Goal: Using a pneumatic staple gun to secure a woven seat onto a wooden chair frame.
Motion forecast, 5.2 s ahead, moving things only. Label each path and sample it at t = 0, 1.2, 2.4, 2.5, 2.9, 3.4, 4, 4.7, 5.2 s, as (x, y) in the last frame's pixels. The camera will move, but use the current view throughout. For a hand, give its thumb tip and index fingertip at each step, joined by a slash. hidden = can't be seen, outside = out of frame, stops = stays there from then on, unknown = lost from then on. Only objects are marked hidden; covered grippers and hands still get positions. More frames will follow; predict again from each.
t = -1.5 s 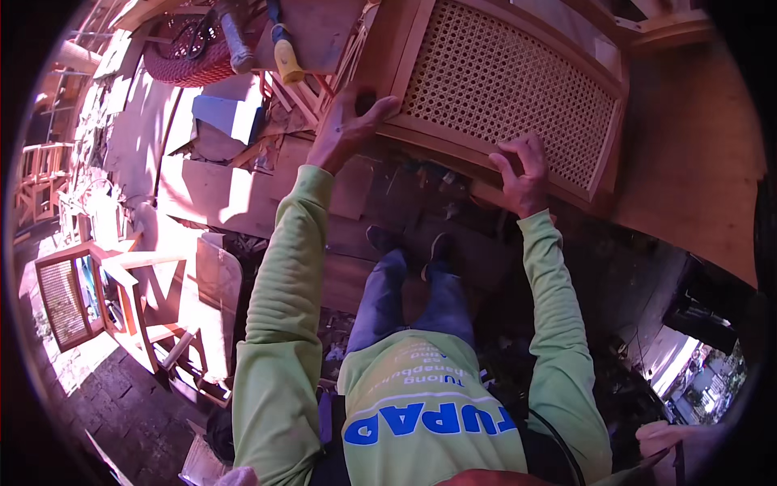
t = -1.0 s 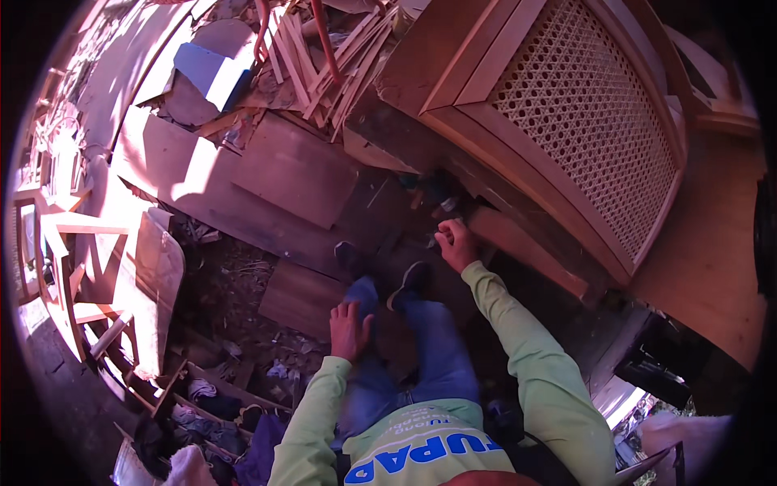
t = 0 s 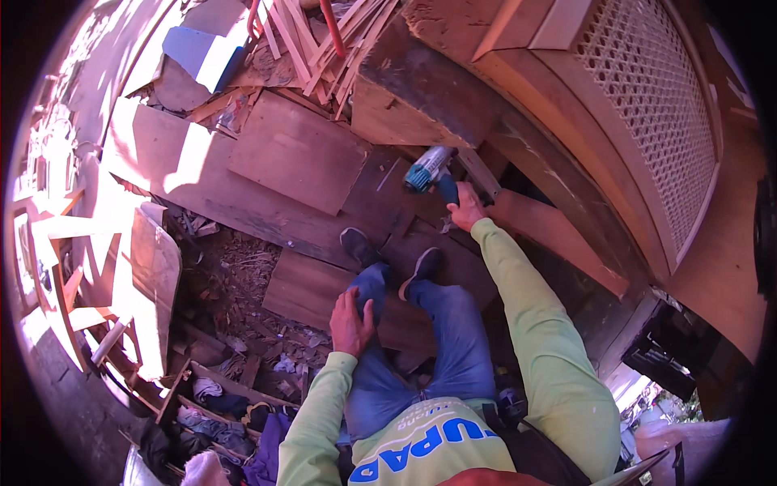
red air hose: hidden (480, 447) (606, 381) stops
right hand: (450, 206)/(456, 184) (501, 405)/(494, 393) outside outside outside outside outside outside outside

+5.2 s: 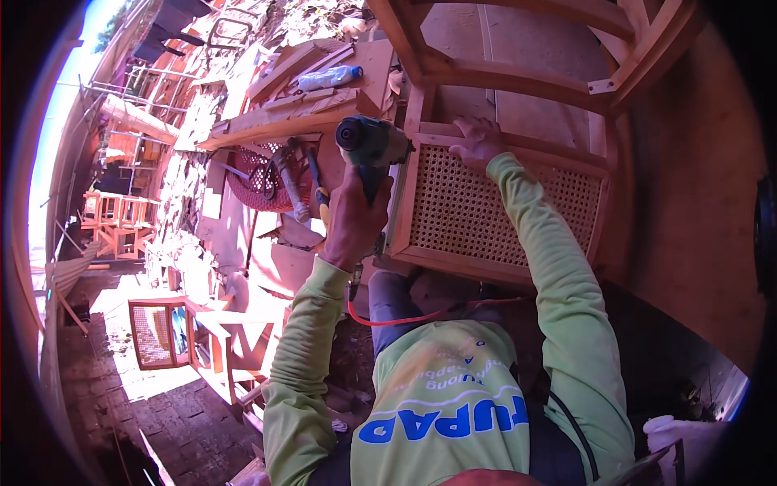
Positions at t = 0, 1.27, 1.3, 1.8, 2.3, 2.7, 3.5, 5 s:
teal and silver pneumatic staple gun: (373, 149) (381, 139) (380, 140) (382, 136) (381, 135) (394, 135) (395, 141) (322, 235)
left hand: (389, 182)/(370, 172) (392, 175)/(372, 148) (391, 175)/(371, 148) (394, 172)/(374, 148) (398, 165)/(377, 145) (408, 166)/(387, 149) (411, 173)/(389, 159) (343, 253)/(338, 250)
right hand: (451, 150)/(456, 120) (443, 148)/(448, 128) (443, 148)/(447, 128) (446, 147)/(449, 127) (445, 148)/(448, 124) (444, 148)/(447, 124) (444, 145)/(446, 123) (462, 151)/(462, 142)

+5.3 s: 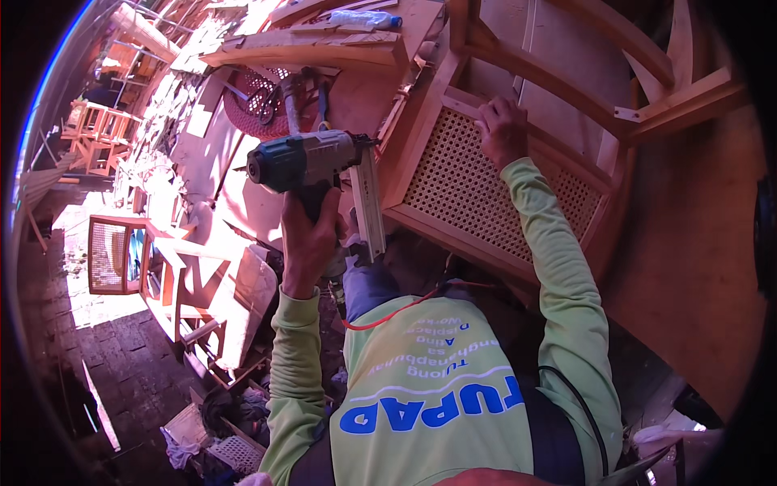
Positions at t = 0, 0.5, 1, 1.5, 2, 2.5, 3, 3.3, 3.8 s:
teal and silver pneumatic staple gun: (316, 166) (308, 192) (320, 218) (326, 248) (335, 260) (341, 226) (356, 206) (361, 203) (366, 203)
left hand: (336, 192)/(326, 189) (333, 219)/(320, 207) (345, 246)/(330, 232) (350, 270)/(340, 262) (357, 284)/(345, 272) (365, 259)/(346, 238) (374, 243)/(356, 219) (376, 241)/(359, 212) (380, 237)/(364, 212)
right hand: (476, 127)/(479, 114) (422, 175)/(404, 152) (399, 158)/(419, 148) (387, 148)/(397, 144) (385, 139)/(399, 138) (382, 143)/(390, 141) (378, 145)/(387, 143) (379, 146)/(387, 146) (368, 144)/(380, 145)

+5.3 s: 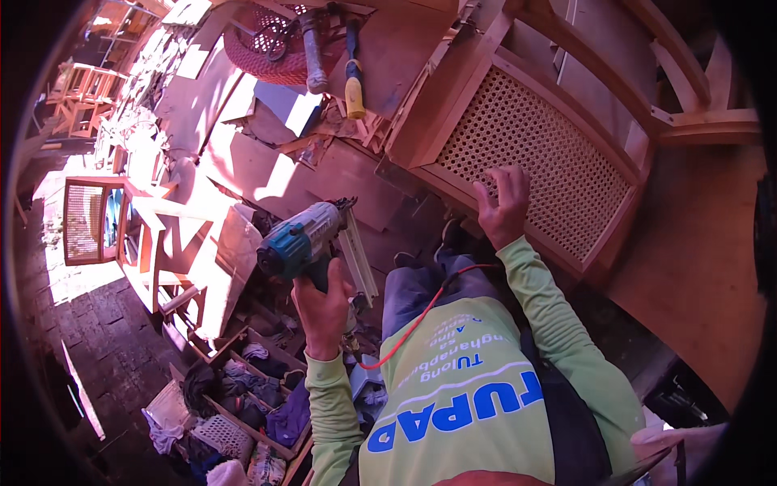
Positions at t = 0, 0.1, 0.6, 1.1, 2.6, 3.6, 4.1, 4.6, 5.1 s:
teal and silver pneumatic staple gun: (310, 241) (309, 239) (308, 216) (309, 207) (319, 199) (406, 126) (472, 116) (509, 119) (499, 114)
left hand: (336, 261)/(325, 260) (335, 259)/(325, 258) (327, 242)/(317, 234) (324, 234)/(312, 222) (336, 232)/(324, 217) (373, 141)/(373, 133) (438, 101)/(437, 110) (491, 104)/(482, 116) (484, 108)/(475, 112)
right hand: (479, 183)/(489, 175) (480, 202)/(487, 193) (486, 202)/(491, 194) (486, 201)/(491, 194) (483, 201)/(485, 191) (457, 193)/(464, 186) (540, 261)/(555, 258) (511, 242)/(535, 227) (515, 241)/(539, 228)

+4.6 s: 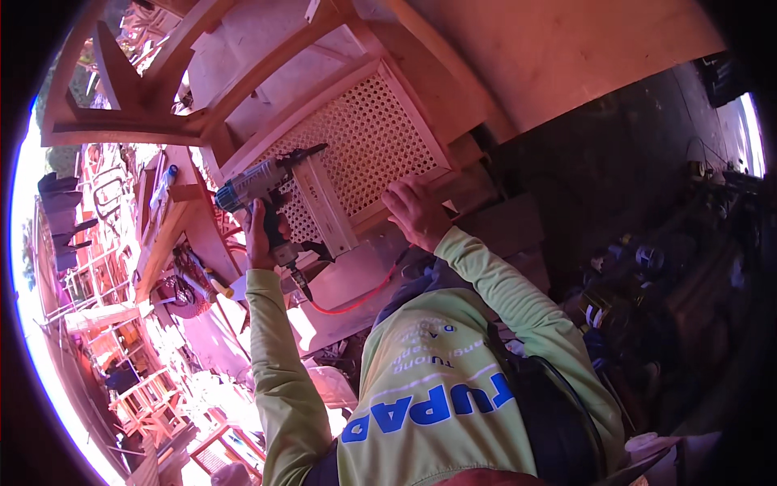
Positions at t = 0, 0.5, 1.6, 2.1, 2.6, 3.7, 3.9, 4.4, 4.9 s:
left hand: (255, 201)/(268, 205) (262, 201)/(269, 204) (390, 144)/(372, 143) (415, 143)/(395, 153) (408, 140)/(396, 149) (419, 142)/(411, 147) (416, 149)/(409, 150) (414, 191)/(413, 180) (420, 197)/(416, 183)
right hand: (393, 221)/(383, 196) (395, 216)/(388, 191) (393, 215)/(386, 194) (389, 214)/(382, 198) (396, 204)/(396, 180) (421, 163)/(440, 153) (420, 162)/(438, 153) (427, 156)/(439, 146) (432, 156)/(442, 147)

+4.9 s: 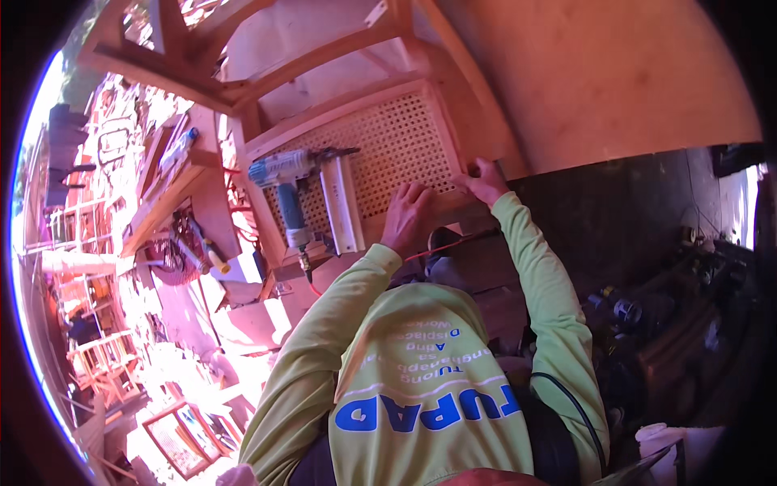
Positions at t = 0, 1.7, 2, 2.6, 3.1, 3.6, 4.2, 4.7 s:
left hand: (438, 213)/(438, 198) (436, 216)/(438, 196) (429, 210)/(433, 195) (431, 212)/(438, 196) (444, 211)/(445, 193) (455, 221)/(444, 194) (455, 208)/(448, 193) (438, 216)/(439, 195)
right hand: (455, 177)/(465, 171) (455, 177)/(467, 168) (452, 181)/(463, 169) (455, 181)/(466, 172) (479, 173)/(484, 167) (479, 169)/(485, 164) (484, 170)/(487, 161) (462, 177)/(471, 168)

